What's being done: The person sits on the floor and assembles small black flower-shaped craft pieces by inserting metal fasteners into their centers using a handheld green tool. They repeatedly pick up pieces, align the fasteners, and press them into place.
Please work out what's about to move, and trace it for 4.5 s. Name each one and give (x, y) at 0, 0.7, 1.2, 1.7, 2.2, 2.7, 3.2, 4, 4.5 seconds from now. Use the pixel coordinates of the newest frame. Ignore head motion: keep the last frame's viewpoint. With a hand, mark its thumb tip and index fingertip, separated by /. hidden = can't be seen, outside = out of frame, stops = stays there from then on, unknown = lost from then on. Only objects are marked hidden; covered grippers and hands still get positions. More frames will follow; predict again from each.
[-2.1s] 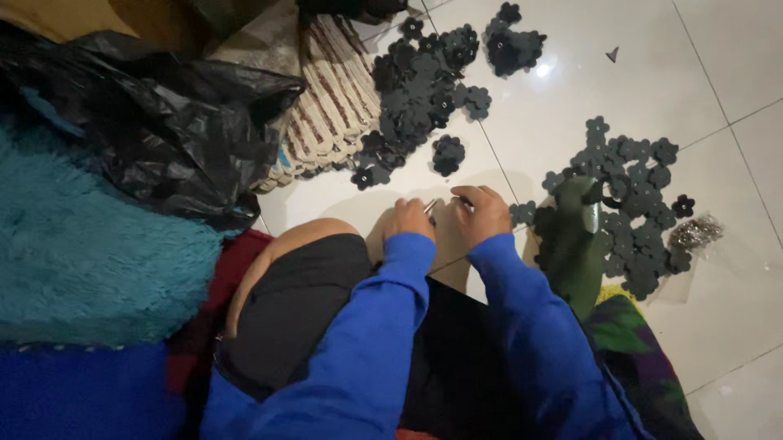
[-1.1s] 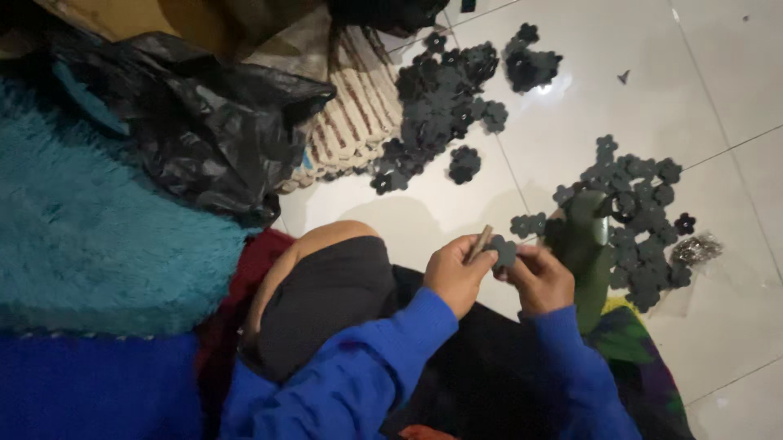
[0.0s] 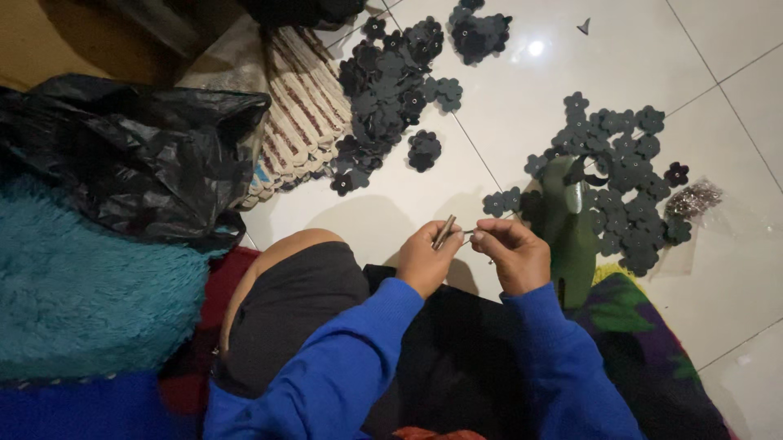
thin metal punch rod: (444, 232) (440, 232) (445, 231) (451, 234) (445, 232) (448, 177) (455, 192) (414, 156) (375, 141)
black flower-shaped piece: (467, 232) (463, 229) (468, 229) (474, 232) (466, 234) (453, 178) stops
left hand: (460, 234)/(456, 231) (455, 235)/(452, 227) (460, 232)/(461, 226) (463, 235)/(463, 228) (460, 239)/(454, 230) (445, 187)/(445, 173) (457, 197)/(460, 183) (431, 167)/(412, 152) (399, 143)/(391, 140)
right hand: (481, 235)/(483, 226) (475, 237)/(472, 229) (472, 238)/(471, 231) (474, 240)/(482, 226) (480, 236)/(478, 219) (487, 257)/(497, 251) (490, 256)/(492, 251) (489, 254)/(489, 252) (478, 251)/(478, 246)

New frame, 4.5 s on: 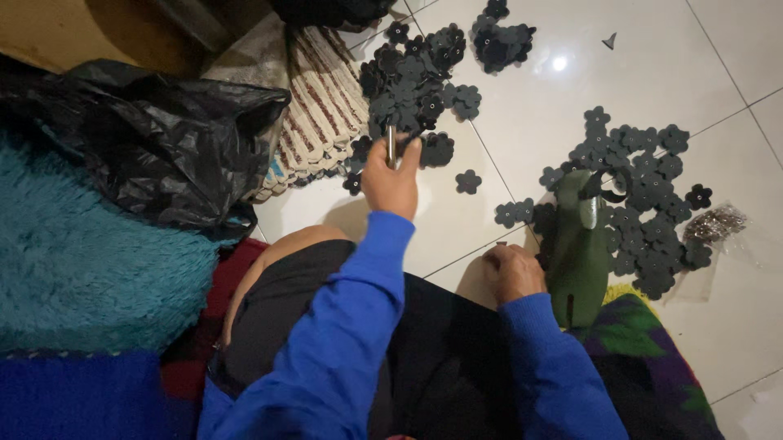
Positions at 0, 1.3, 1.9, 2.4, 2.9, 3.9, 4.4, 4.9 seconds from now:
thin metal punch rod: (390, 144) (460, 236) (455, 232) (456, 231) (457, 229) (463, 233) (467, 234) (484, 213)
black flower-shaped piece: (403, 142) (475, 241) (471, 235) (469, 235) (470, 232) (475, 240) (476, 242) (477, 231)
left hand: (414, 147)/(406, 144) (472, 242)/(470, 246) (468, 236)/(466, 236) (469, 242)/(468, 232) (469, 238)/(470, 230) (475, 244)/(470, 236) (477, 246)/(473, 239) (474, 219)/(479, 209)
right hand: (486, 262)/(487, 256) (481, 246)/(484, 240) (478, 249)/(480, 237) (475, 249)/(477, 237) (478, 249)/(477, 235) (484, 247)/(485, 242) (484, 249)/(485, 245) (505, 236)/(512, 221)

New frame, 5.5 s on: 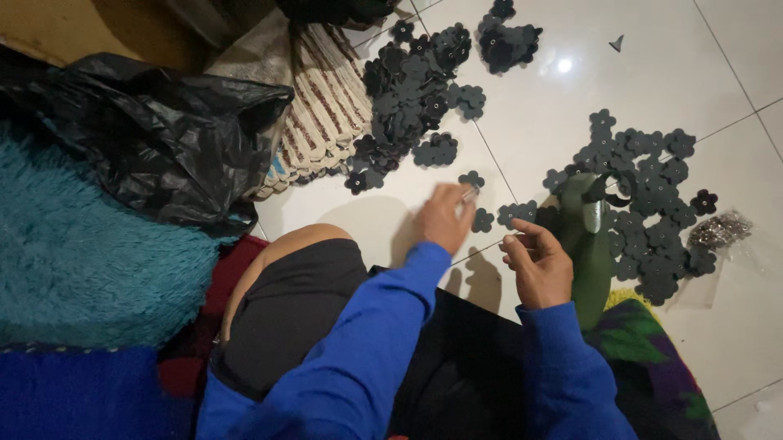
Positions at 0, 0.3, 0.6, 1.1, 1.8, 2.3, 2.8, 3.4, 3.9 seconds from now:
thin metal punch rod: (466, 197) (409, 157) (433, 150) (433, 156) (437, 160) (427, 171) (427, 179) (447, 201) (413, 161)
black flower-shaped piece: hidden hidden hidden hidden hidden (446, 181) (449, 205) stops
left hand: (470, 200)/(469, 191) (421, 157)/(406, 148) (444, 162)/(433, 140) (444, 168)/(434, 147) (448, 171)/(441, 150) (441, 172)/(434, 171) (440, 189)/(432, 181) (453, 208)/(446, 199) (426, 174)/(412, 153)
right hand: (508, 239)/(513, 224) (504, 241)/(507, 227) (500, 243)/(503, 230) (495, 244)/(497, 232) (488, 248)/(489, 235) stops

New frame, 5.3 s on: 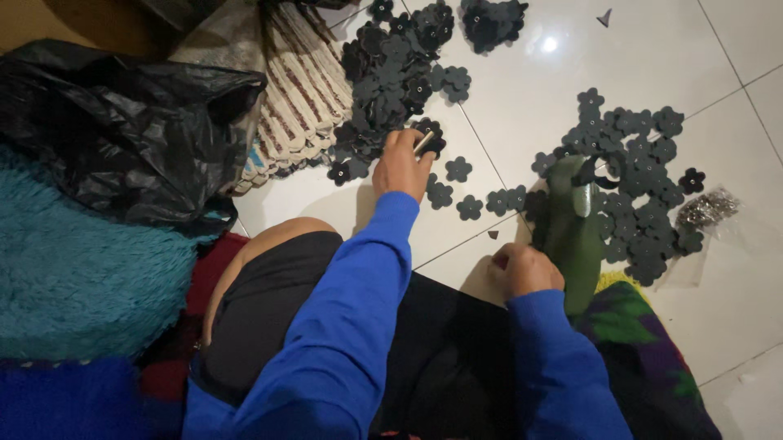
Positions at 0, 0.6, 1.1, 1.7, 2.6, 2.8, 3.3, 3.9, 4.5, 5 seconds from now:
thin metal punch rod: (423, 143) (429, 152) (482, 203) (481, 203) (483, 203) (485, 205) (483, 216) (458, 195) (460, 225) (452, 223)
green plastic shoe-last tool: (573, 230) (573, 230) (573, 230) (573, 230) (573, 230) (573, 230) (573, 230) (568, 224) (552, 216) (521, 225)
black flower-shaped piece: (431, 139) (453, 155) (507, 214) (505, 216) (504, 217) (506, 217) (493, 227) hidden hidden (449, 238)
left hand: (432, 154)/(419, 139) (446, 157)/(439, 145) (493, 213)/(493, 203) (491, 214)/(491, 207) (491, 215)/(493, 208) (494, 218)/(498, 211) (480, 225)/(482, 220) (451, 205)/(453, 191) (446, 220)/(448, 220) (460, 232)/(450, 223)
right hand: (493, 266)/(499, 261) (480, 257)/(489, 254) (504, 220)/(509, 219) (502, 221)/(504, 219) (501, 224)/(507, 219) (503, 226)/(515, 218) (501, 223)/(511, 209) (553, 220)/(602, 211) (528, 238)/(583, 200) (504, 260)/(549, 213)

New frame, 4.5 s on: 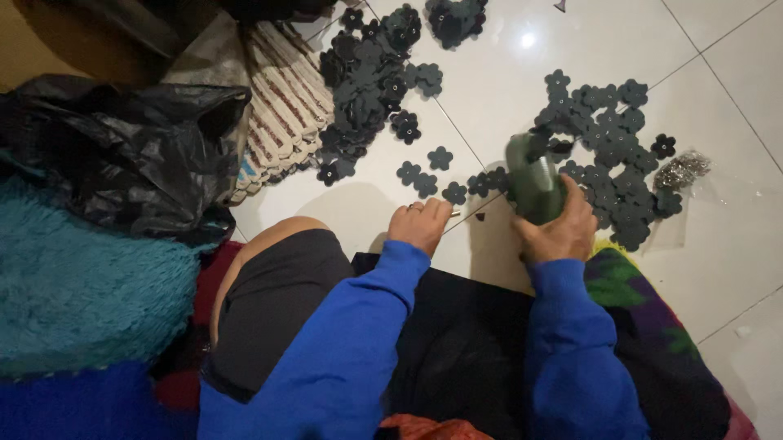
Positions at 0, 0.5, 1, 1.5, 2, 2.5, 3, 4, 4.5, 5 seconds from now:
thin metal punch rod: (451, 215) (444, 214) (434, 204) (434, 207) (450, 186) (417, 189) (438, 177) (433, 140) (440, 140) (467, 150)
green plastic shoe-last tool: (537, 196) (509, 207) (570, 210) (610, 230) (581, 208) (567, 209) (567, 210) (559, 211) (555, 213) (546, 210)
black flower-shaped piece: hidden (439, 225) (443, 210) (446, 207) (457, 196) (469, 184) stops
left hand: (438, 213)/(440, 212) (453, 222)/(442, 215) (444, 213)/(432, 205) (445, 216)/(432, 203) (456, 191)/(448, 187) (432, 199)/(422, 194) (447, 182)/(438, 175) (448, 138)/(440, 133) (455, 141)/(447, 136) (476, 156)/(467, 144)
right hand: (519, 220)/(566, 178) (498, 245)/(535, 194) (541, 217)/(588, 195) (572, 242)/(598, 222) (556, 219)/(570, 204) (547, 215)/(553, 202) (546, 215)/(552, 204) (538, 218)/(544, 206) (536, 220)/(538, 209) (521, 224)/(539, 206)

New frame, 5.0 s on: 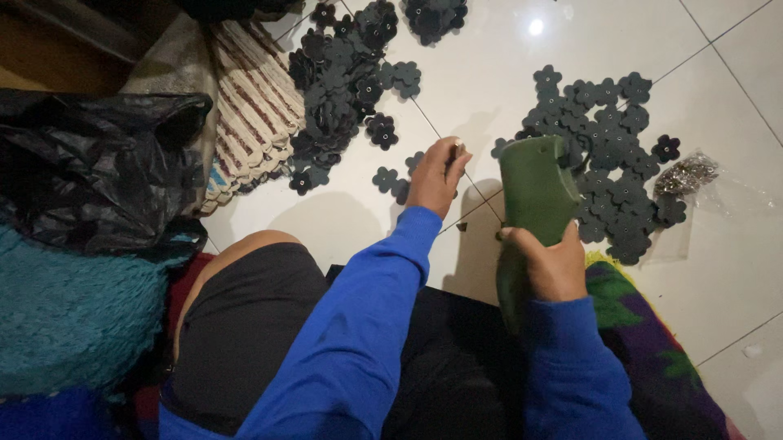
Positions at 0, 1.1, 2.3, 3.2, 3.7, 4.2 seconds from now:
thin metal punch rod: (456, 150) (466, 164) (421, 173) stops
green plastic shoe-last tool: (536, 218) (509, 203) (537, 210) (532, 212) stops
left hand: (466, 157)/(457, 145) (465, 156)/(466, 142) (437, 174)/(429, 171) stops
right hand: (510, 232)/(531, 212) (483, 227)/(525, 188) (516, 214)/(530, 205) (513, 217)/(528, 208) stops

